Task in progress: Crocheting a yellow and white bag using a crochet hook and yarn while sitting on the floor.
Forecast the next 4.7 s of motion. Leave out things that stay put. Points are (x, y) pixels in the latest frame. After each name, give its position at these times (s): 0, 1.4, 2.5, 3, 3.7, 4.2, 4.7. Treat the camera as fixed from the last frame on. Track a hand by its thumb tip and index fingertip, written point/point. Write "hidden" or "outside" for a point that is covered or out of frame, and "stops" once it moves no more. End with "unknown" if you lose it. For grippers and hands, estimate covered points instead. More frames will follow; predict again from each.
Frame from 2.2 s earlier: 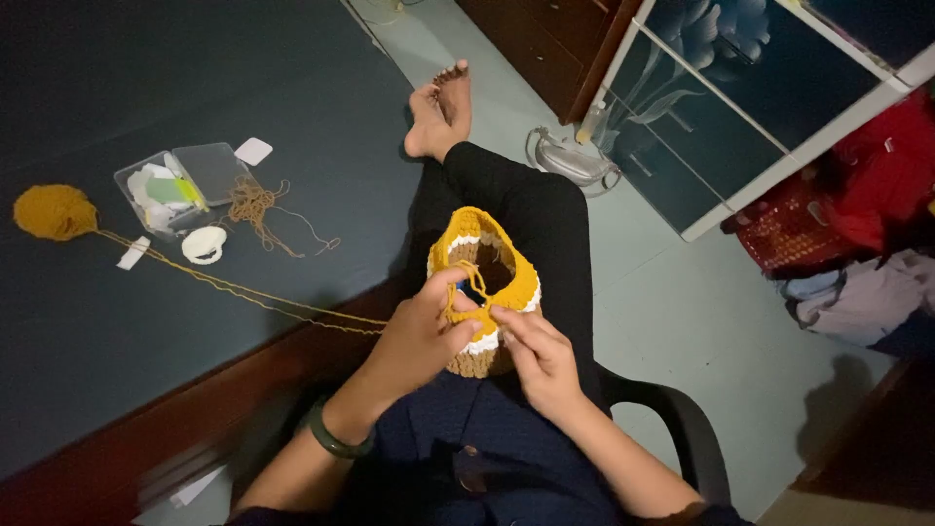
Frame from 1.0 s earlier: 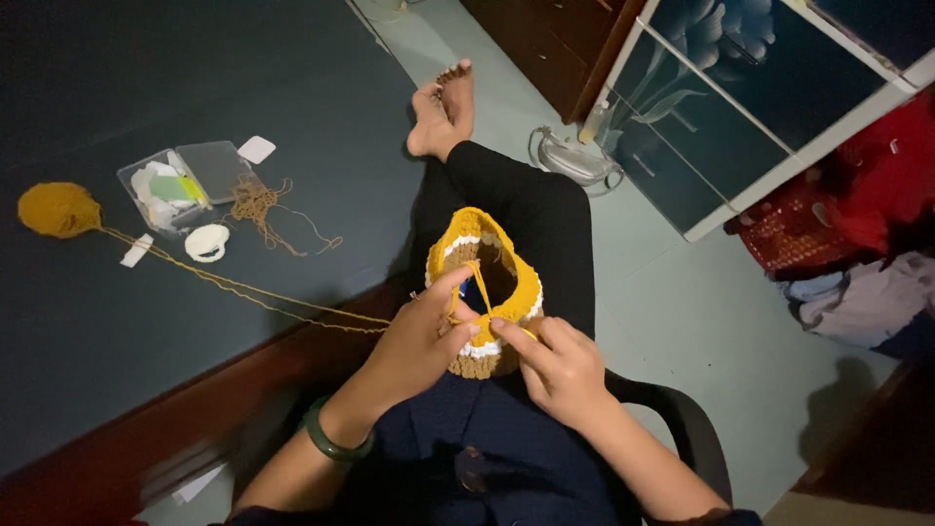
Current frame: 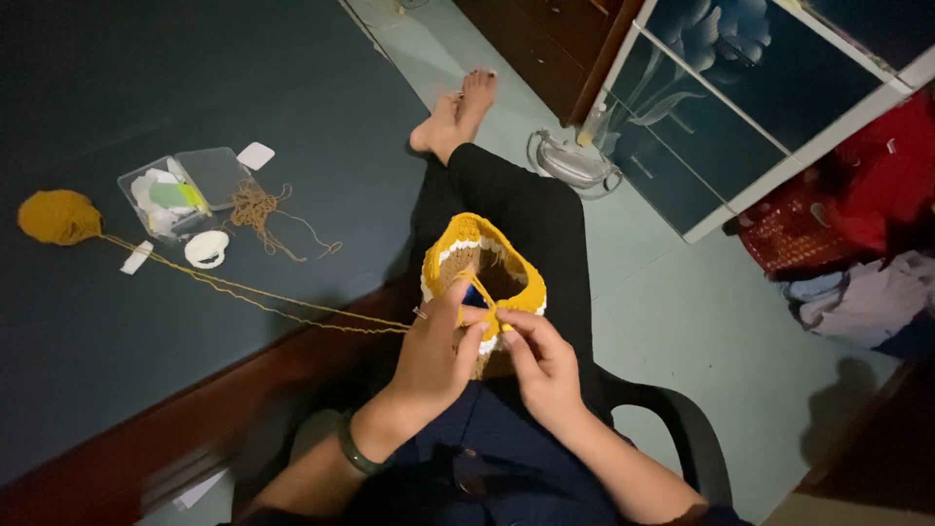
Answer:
yellow-handled crochet hook: (507, 326) (527, 316) (543, 315) (534, 319) (544, 327) (525, 308) (527, 306)
left hand: (486, 324)/(471, 274) (476, 323)/(486, 250) (481, 326)/(505, 260) (484, 330)/(512, 264) (500, 351)/(520, 265) (503, 333)/(507, 254) (514, 318)/(480, 241)
right hand: (509, 334)/(497, 312) (552, 320)/(505, 312) (555, 319)/(507, 318) (562, 328)/(509, 322) (553, 326)/(533, 327) (542, 322)/(506, 305) (534, 310)/(535, 285)

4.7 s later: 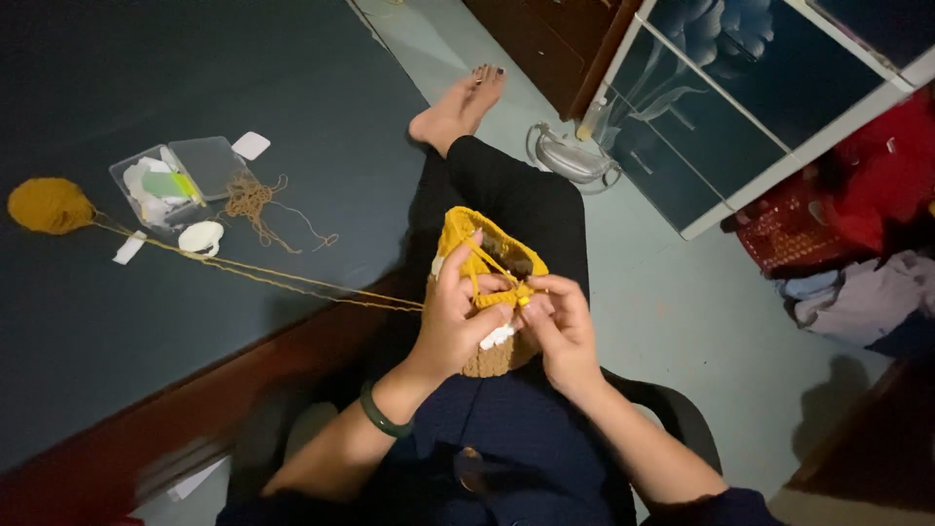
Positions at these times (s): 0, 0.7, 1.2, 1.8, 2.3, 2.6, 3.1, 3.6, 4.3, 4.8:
yellow-handled crochet hook: (524, 301) (556, 304) (558, 316) (503, 278) (518, 263) (524, 276) (530, 290) (521, 320) (499, 327) (495, 286)
left hand: (511, 313)/(479, 236) (519, 328)/(510, 237) (512, 337)/(524, 257) (471, 286)/(469, 309) (461, 276)/(466, 288) (464, 278)/(467, 294) (473, 287)/(472, 302) (469, 309)/(466, 315) (479, 331)/(473, 331) (437, 292)/(451, 272)
right hand: (531, 305)/(532, 280) (571, 302)/(548, 305) (576, 315)/(561, 322) (518, 274)/(501, 272) (573, 249)/(542, 216) (506, 290)/(509, 291) (509, 313)/(518, 300) (548, 316)/(550, 306) (515, 339)/(514, 321) (492, 303)/(481, 281)

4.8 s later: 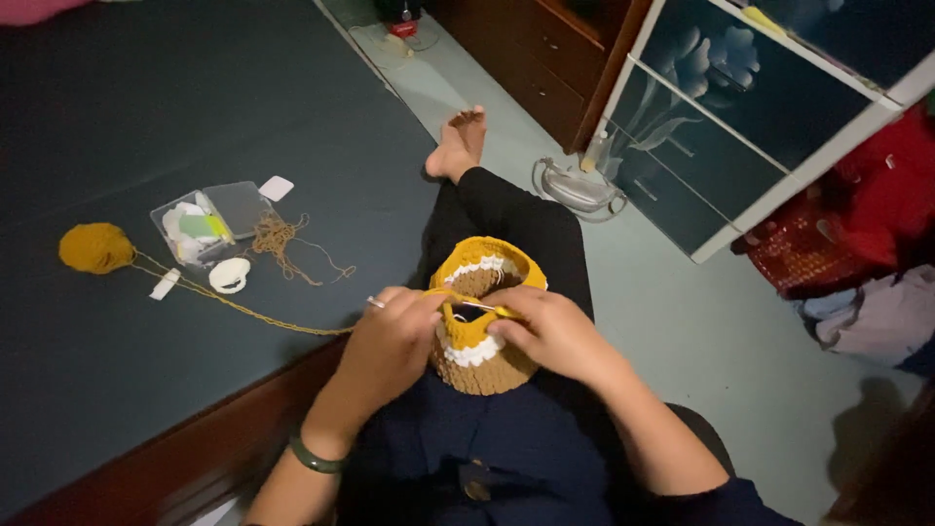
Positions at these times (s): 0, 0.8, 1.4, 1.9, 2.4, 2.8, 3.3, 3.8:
yellow-handled crochet hook: (500, 310) (523, 317) (514, 313) (523, 310) (523, 302) (521, 269) (516, 320) (510, 331)
left hand: (444, 318)/(457, 299) (488, 317)/(499, 262) (461, 307)/(473, 304) (503, 326)/(498, 282) (488, 311)/(494, 270) (484, 283)/(494, 240) (477, 338)/(482, 298) (476, 342)/(476, 304)
right hand: (497, 326)/(486, 306) (520, 329)/(514, 304) (523, 319)/(507, 301) (536, 313)/(522, 298) (533, 305)/(514, 289) (536, 277)/(518, 260) (525, 326)/(505, 315) (524, 339)/(497, 332)

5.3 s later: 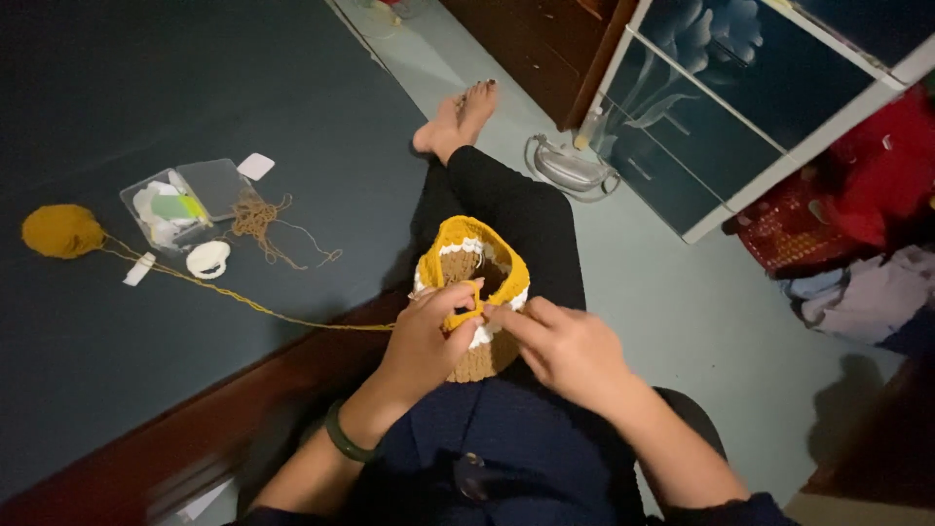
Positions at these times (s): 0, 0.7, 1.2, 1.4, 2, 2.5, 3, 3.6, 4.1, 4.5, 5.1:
yellow-handled crochet hook: (503, 316) (493, 302) (523, 312) (530, 314) (534, 315) (540, 319) (513, 314) (502, 316) stops
left hand: (487, 322)/(482, 297) (479, 308)/(476, 283) (500, 330)/(489, 272) (500, 338)/(501, 300) (500, 343)/(512, 281) (499, 348)/(522, 290) (495, 331)/(494, 282) (467, 324)/(472, 311) (472, 325)/(475, 302) (492, 331)/(476, 286) (486, 333)/(483, 312)
right hand: (525, 334)/(499, 316) (501, 306)/(481, 293) (532, 309)/(530, 317) (537, 310)/(546, 323) (543, 314)/(552, 327) (552, 312)/(561, 329) (525, 319)/(492, 305) (529, 317)/(494, 309) (512, 337)/(488, 320) (498, 331)/(484, 312) (523, 335)/(485, 309)

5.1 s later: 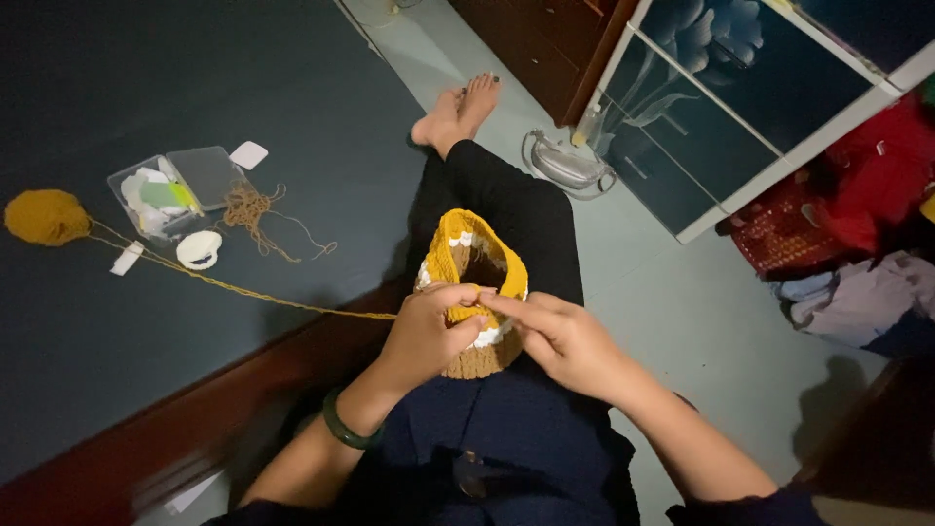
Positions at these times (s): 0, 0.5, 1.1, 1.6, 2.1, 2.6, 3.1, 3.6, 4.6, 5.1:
yellow-handled crochet hook: (504, 308) (515, 306) (541, 312) (515, 310) (528, 311) (504, 313) (510, 315) (511, 315) (550, 313) (519, 306)
left hand: (487, 322)/(484, 300) (503, 318)/(491, 257) (502, 343)/(517, 308) (498, 327)/(506, 300) (473, 318)/(488, 302) (478, 315)/(482, 297) (491, 328)/(491, 287) (496, 324)/(502, 303) (502, 340)/(501, 330) (500, 320)/(491, 312)
right hand: (525, 325)/(488, 298) (511, 314)/(512, 289) (549, 311)/(544, 319) (531, 317)/(497, 299) (537, 318)/(501, 308) (514, 332)/(495, 321) (525, 330)/(498, 311) (530, 329)/(499, 305) (560, 311)/(555, 318) (537, 315)/(500, 294)

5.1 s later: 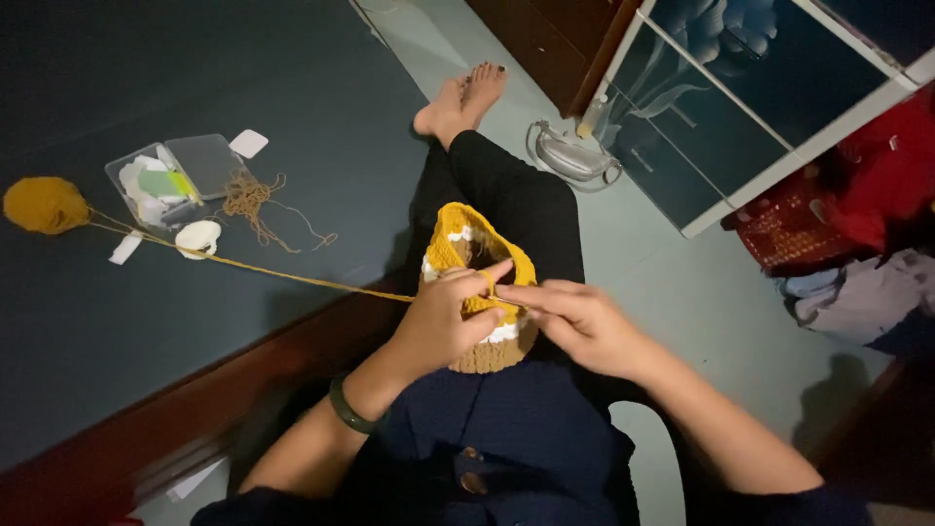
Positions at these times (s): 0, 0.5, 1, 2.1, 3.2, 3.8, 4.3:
yellow-handled crochet hook: (520, 302) (510, 302) (502, 303) (507, 308) (551, 310) (511, 312) (510, 292)
left hand: (501, 316)/(493, 309) (468, 309)/(469, 305) (479, 307)/(477, 305) (500, 317)/(495, 299) (509, 341)/(529, 307) (494, 321)/(486, 310) (494, 312)/(485, 282)
right hand: (539, 311)/(502, 290) (534, 306)/(496, 297) (514, 322)/(486, 300) (526, 324)/(496, 301) (562, 309)/(563, 318) (530, 317)/(493, 304) (524, 301)/(498, 286)

